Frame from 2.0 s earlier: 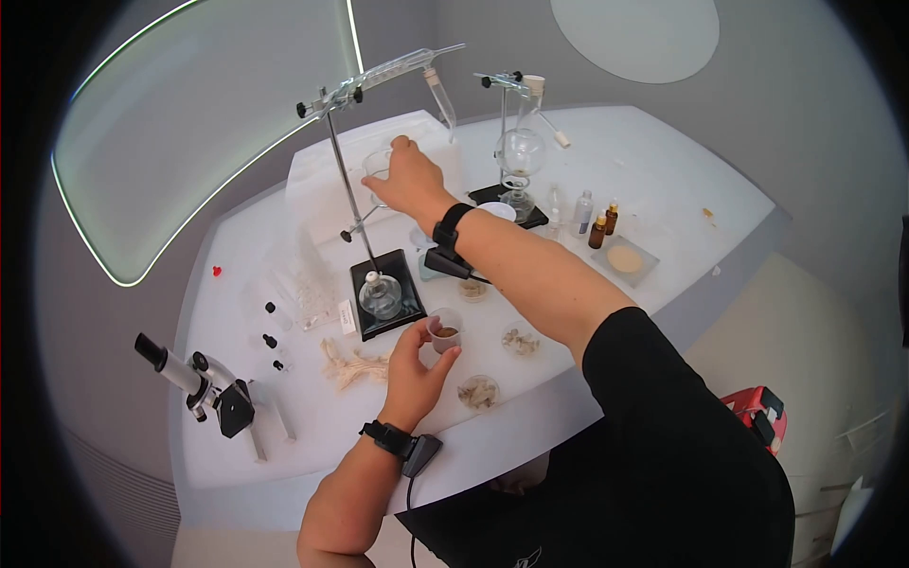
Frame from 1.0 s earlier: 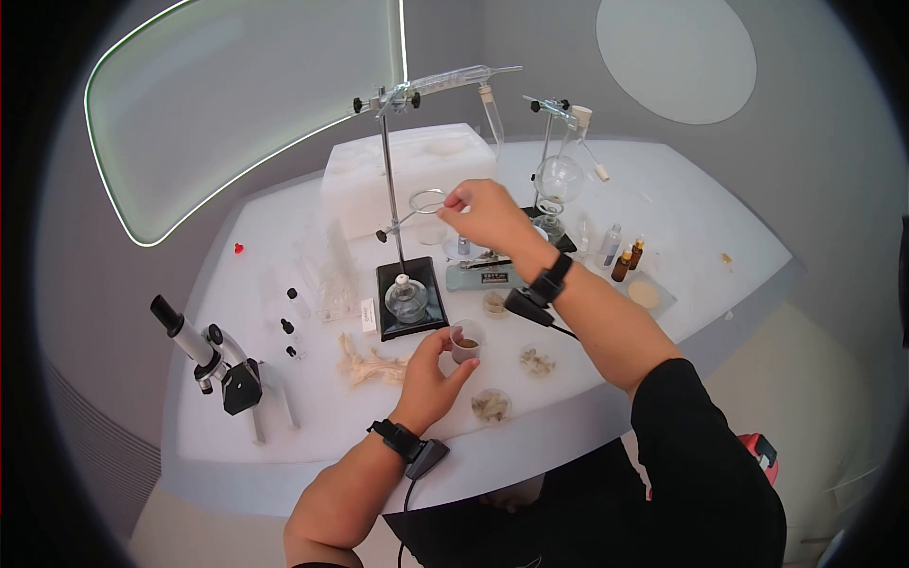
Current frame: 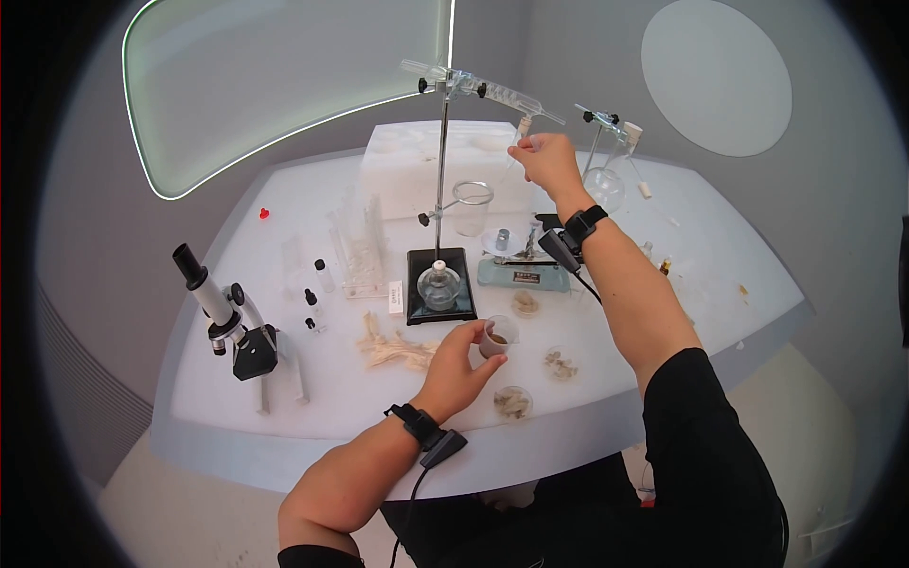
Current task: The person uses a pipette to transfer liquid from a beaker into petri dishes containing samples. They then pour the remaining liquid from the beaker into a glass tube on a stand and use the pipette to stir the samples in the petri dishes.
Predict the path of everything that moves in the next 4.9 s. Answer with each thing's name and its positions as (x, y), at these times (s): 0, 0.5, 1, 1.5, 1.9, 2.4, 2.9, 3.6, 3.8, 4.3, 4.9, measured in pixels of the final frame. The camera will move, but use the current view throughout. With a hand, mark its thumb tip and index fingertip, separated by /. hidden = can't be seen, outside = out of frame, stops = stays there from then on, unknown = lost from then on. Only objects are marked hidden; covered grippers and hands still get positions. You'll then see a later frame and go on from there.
glass condenser tube with side arm: (490, 91) (477, 97) (465, 87) (469, 93) (467, 94) (463, 94) (465, 101) stops
right hand: (511, 149)/(519, 150) (464, 160)/(469, 164) (435, 158)/(442, 162) (500, 134)/(500, 135) (486, 142)/(486, 148) (473, 143)/(473, 146) (492, 186)/(504, 195) (487, 187)/(492, 196) (485, 185)/(491, 195) (491, 180)/(497, 189) (576, 185)/(556, 219)

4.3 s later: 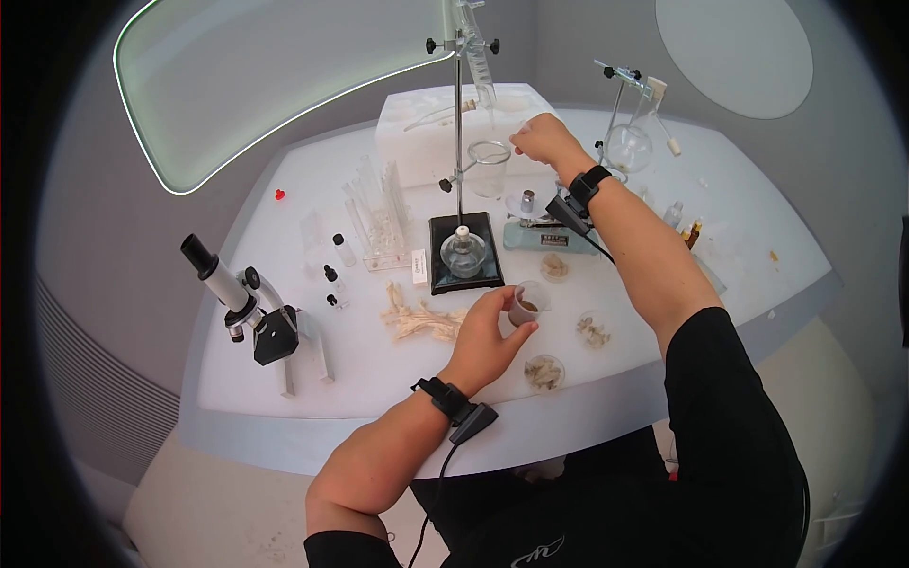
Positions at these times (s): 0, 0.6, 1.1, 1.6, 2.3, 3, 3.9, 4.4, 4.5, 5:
small translucent plastic cup: (527, 304) (524, 304) (524, 302) (526, 296) (541, 302) (556, 298) (582, 280) (606, 258) (607, 255) (562, 49)
clear plastic pipette: hidden hidden (641, 223) (550, 240) (507, 269) (500, 278) (509, 261) (512, 267) stops
left hand: (531, 327)/(517, 290) (529, 324)/(513, 288) (531, 326)/(515, 290) (537, 320)/(519, 278) (543, 330)/(538, 285) (545, 328)/(539, 287) (514, 306)/(517, 284) (515, 306)/(521, 289) stops
right hand: (512, 141)/(519, 151) (603, 142)/(583, 178) (638, 238)/(636, 270) (583, 282)/(578, 272) (558, 314)/(549, 290) (562, 323)/(561, 280) (579, 306)/(579, 259) (592, 273)/(590, 244) (598, 266)/(595, 238) (554, 57)/(558, 37)

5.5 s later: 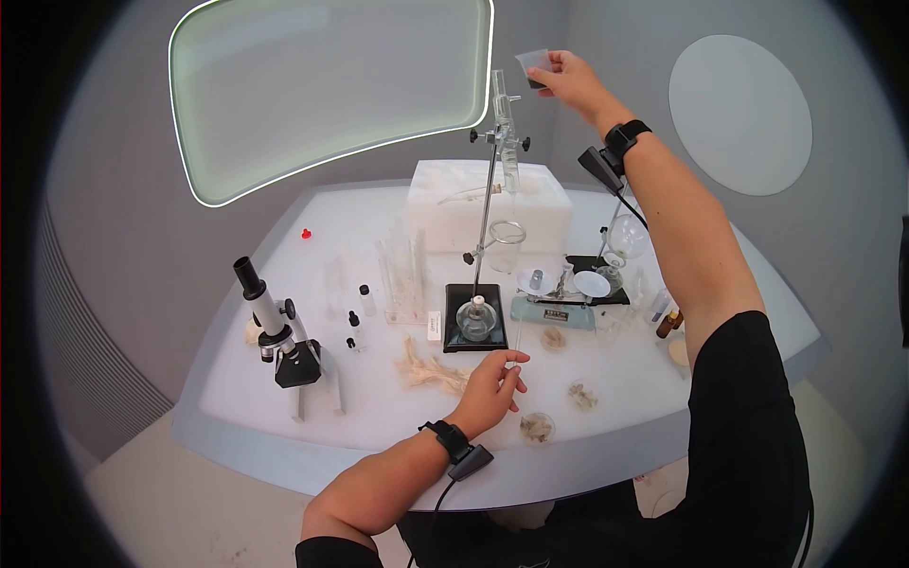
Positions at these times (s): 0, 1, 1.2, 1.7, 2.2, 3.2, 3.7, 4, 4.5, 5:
small translucent plastic cup: (535, 68) (537, 167) (535, 170) (531, 169) (525, 169) (535, 215) (529, 213) (542, 207) (559, 109) (537, 64)
right hand: (527, 67)/(541, 60) (520, 170)/(529, 158) (515, 172)/(526, 160) (510, 173)/(523, 160) (506, 175)/(519, 160) (524, 228)/(537, 219) (515, 223)/(530, 216) (525, 211)/(539, 205) (547, 112)/(564, 103) (528, 73)/(541, 52)

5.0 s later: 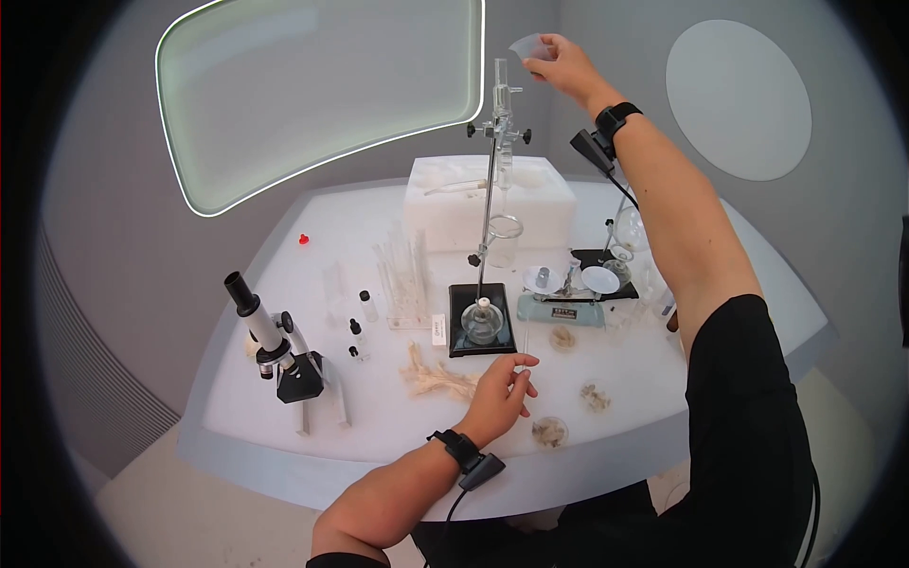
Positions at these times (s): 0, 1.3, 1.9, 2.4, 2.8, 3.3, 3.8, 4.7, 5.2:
small translucent plastic cup: (533, 53) (522, 46) (521, 43) (521, 43) (518, 43) (513, 41) (527, 41) (605, 338) (604, 358)
right hand: (524, 62)/(536, 41) (521, 62)/(516, 33) (524, 60)/(514, 31) (526, 57)/(511, 29) (525, 56)/(507, 29) (527, 51)/(498, 27) (530, 50)/(533, 27) (601, 358)/(596, 325) (605, 376)/(595, 348)

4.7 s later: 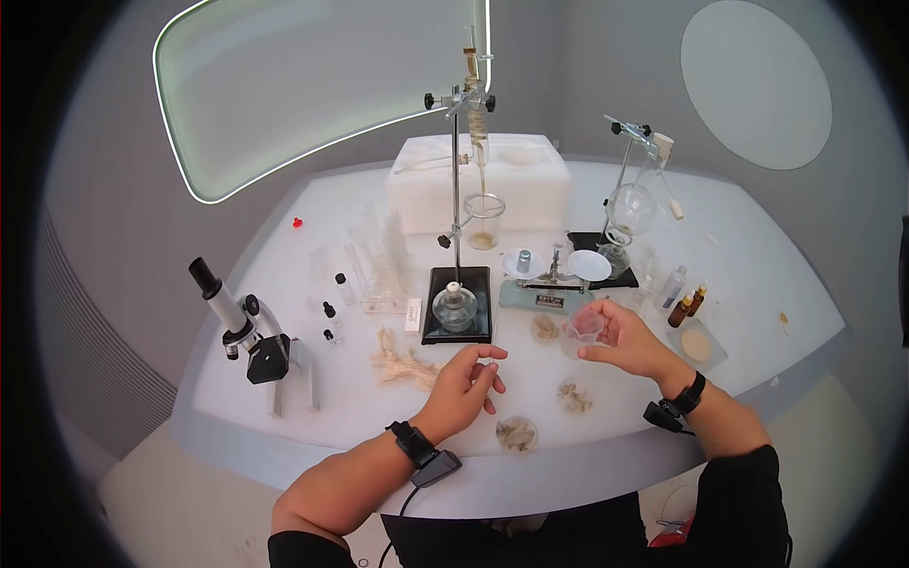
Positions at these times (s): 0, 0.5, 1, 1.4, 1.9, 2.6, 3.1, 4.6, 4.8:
small translucent plastic cup: (587, 332) (586, 355) (583, 356) stops
right hand: (580, 355)/(577, 318) (585, 375)/(576, 343) (582, 378)/(574, 344) stops

